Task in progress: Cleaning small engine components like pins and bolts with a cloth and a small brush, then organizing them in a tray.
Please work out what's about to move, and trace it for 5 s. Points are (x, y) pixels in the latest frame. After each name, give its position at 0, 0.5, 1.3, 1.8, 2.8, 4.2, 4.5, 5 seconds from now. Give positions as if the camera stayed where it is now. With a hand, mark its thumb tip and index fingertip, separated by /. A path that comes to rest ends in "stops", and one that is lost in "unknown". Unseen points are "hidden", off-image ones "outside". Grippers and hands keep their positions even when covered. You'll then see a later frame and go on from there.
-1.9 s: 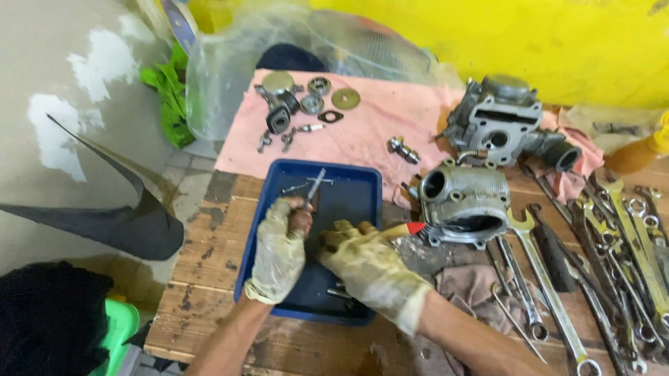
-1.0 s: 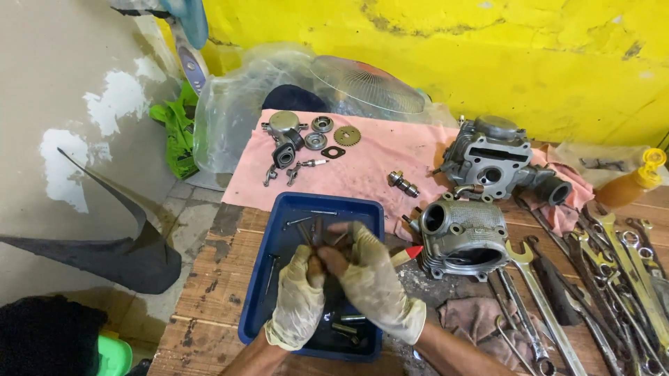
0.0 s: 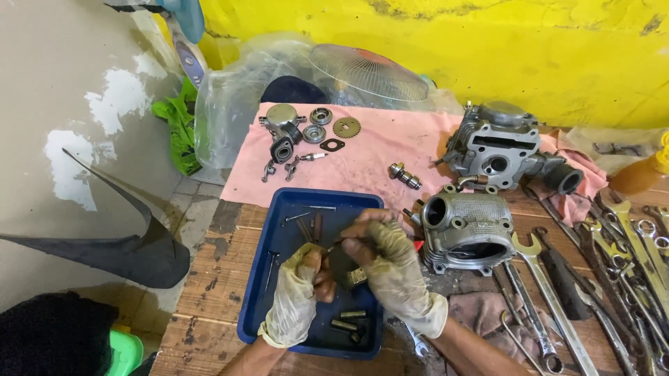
thin metal engine valve: (328, 250) (326, 231) (281, 211) (300, 226) (344, 257) (340, 259) (330, 256) (333, 263)
small brown piece of abrasive cloth: (353, 237) (349, 253) (346, 247) (338, 259) (346, 262) (359, 240) (352, 252) (355, 248)
left hand: (318, 249)/(319, 268) (331, 260)/(325, 250) (279, 232)/(277, 228) (321, 264)/(323, 273) (325, 259)/(335, 278) (335, 258)/(339, 272) (334, 268)/(330, 251) (337, 274)/(334, 248)
right hand: (348, 244)/(344, 237) (349, 249)/(348, 237) (342, 250)/(343, 223) (342, 251)/(334, 246) (336, 265)/(335, 240) (354, 238)/(348, 231) (342, 252)/(345, 232) (344, 250)/(348, 247)

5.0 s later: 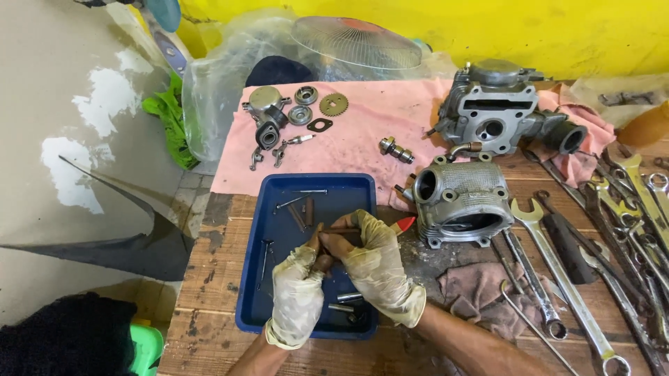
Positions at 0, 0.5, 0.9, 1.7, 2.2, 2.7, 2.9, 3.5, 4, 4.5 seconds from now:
thin metal engine valve: (320, 249) (329, 241) (324, 237) (334, 258) (327, 258) (326, 261) (322, 259) (327, 255) (330, 252) (332, 251)
small brown piece of abrasive cloth: (338, 232) (359, 216) (346, 229) (341, 239) (341, 237) (342, 241) (340, 242) (345, 241) stops
left hand: (328, 259)/(323, 233) (324, 249)/(318, 224) (318, 240)/(324, 236) (317, 256)/(314, 268) (322, 250)/(319, 259) (328, 253)/(325, 261) (326, 249)/(331, 260) (323, 249)/(316, 261) (324, 245)/(328, 255) (326, 246)/(320, 269)
right hand: (325, 236)/(331, 232) (344, 212)/(346, 221) (335, 233)/(334, 227) (332, 238)/(332, 236) (337, 237)/(333, 232) (334, 240)/(328, 230) (333, 241)/(326, 232) (333, 243)/(334, 219) (337, 242)/(331, 227) (337, 240)/(332, 229)

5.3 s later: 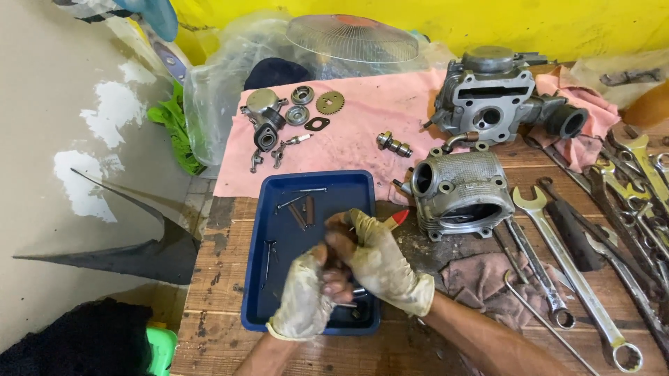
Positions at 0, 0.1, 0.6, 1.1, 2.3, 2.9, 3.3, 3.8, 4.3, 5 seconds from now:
left hand: (331, 247)/(328, 264) (318, 243)/(330, 257) (323, 253)/(325, 274) (324, 252)/(330, 268) (316, 247)/(324, 272) (315, 260)/(331, 277) (323, 252)/(318, 279) (325, 254)/(323, 281) (328, 247)/(325, 269) (329, 255)/(329, 280)
right hand: (330, 232)/(327, 228) (330, 242)/(324, 223) (336, 224)/(331, 216) (325, 238)/(334, 220) (326, 245)/(326, 221) (324, 249)/(330, 227) (324, 249)/(323, 227) (328, 242)/(327, 228) (333, 235)/(327, 221) (328, 238)/(324, 222)

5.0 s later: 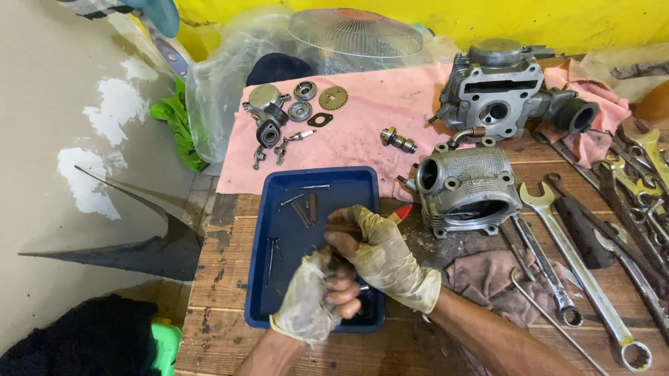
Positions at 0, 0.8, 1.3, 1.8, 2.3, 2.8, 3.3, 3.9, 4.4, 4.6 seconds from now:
left hand: (333, 251)/(333, 276) (322, 240)/(324, 276) (331, 243)/(330, 275) (323, 245)/(327, 278) (328, 249)/(331, 280) (325, 249)/(330, 270) (321, 250)/(322, 277) (316, 269)/(327, 284) (341, 256)/(342, 251) (329, 258)/(324, 244)
right hand: (332, 234)/(328, 218) (333, 241)/(327, 218) (339, 224)/(332, 212) (336, 235)/(331, 213) (334, 235)/(328, 213) (332, 234)/(326, 211) (328, 232)/(329, 209) (327, 239)/(328, 221) (342, 216)/(339, 219) (331, 228)/(334, 219)

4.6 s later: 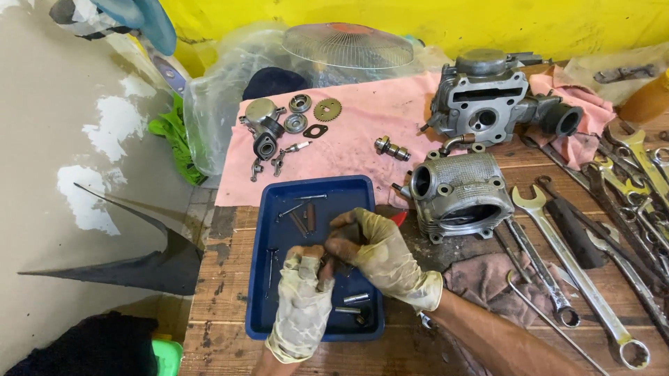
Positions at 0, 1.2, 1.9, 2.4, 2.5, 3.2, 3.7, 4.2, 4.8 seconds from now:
thin metal engine valve: (326, 262) (302, 252) (331, 182) (337, 183) (340, 184) (350, 186) (348, 191) hidden hidden
small brown piece of abrasive cloth: (345, 235) (355, 235) (342, 175) (349, 176) (352, 176) (353, 189) (361, 188) (363, 180) (364, 180)
left hand: (330, 268)/(324, 254) (278, 226)/(311, 244) (340, 204)/(344, 201) (332, 193)/(339, 202) (342, 192)/(349, 192) (353, 200)/(370, 204) (349, 209)/(357, 214) (343, 198)/(356, 206) (329, 197)/(345, 208)
right hand: (331, 238)/(333, 230) (347, 228)/(334, 228) (345, 180)/(333, 167) (358, 189)/(331, 163) (347, 175)/(340, 175) (355, 189)/(332, 171) (358, 188)/(343, 176) (352, 175)/(353, 179) (348, 175)/(353, 178)

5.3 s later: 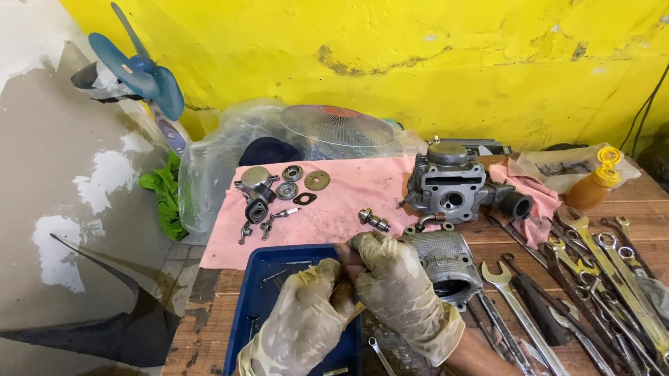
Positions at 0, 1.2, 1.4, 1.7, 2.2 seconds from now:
left hand: (336, 263)/(351, 277) (328, 271)/(336, 267) (324, 264)/(332, 261) (321, 256)/(329, 261) (360, 280)/(361, 286)
right hand: (342, 249)/(369, 271) (342, 249)/(340, 248) (352, 259)/(337, 244) (346, 257)/(331, 237) (342, 254)/(349, 262)

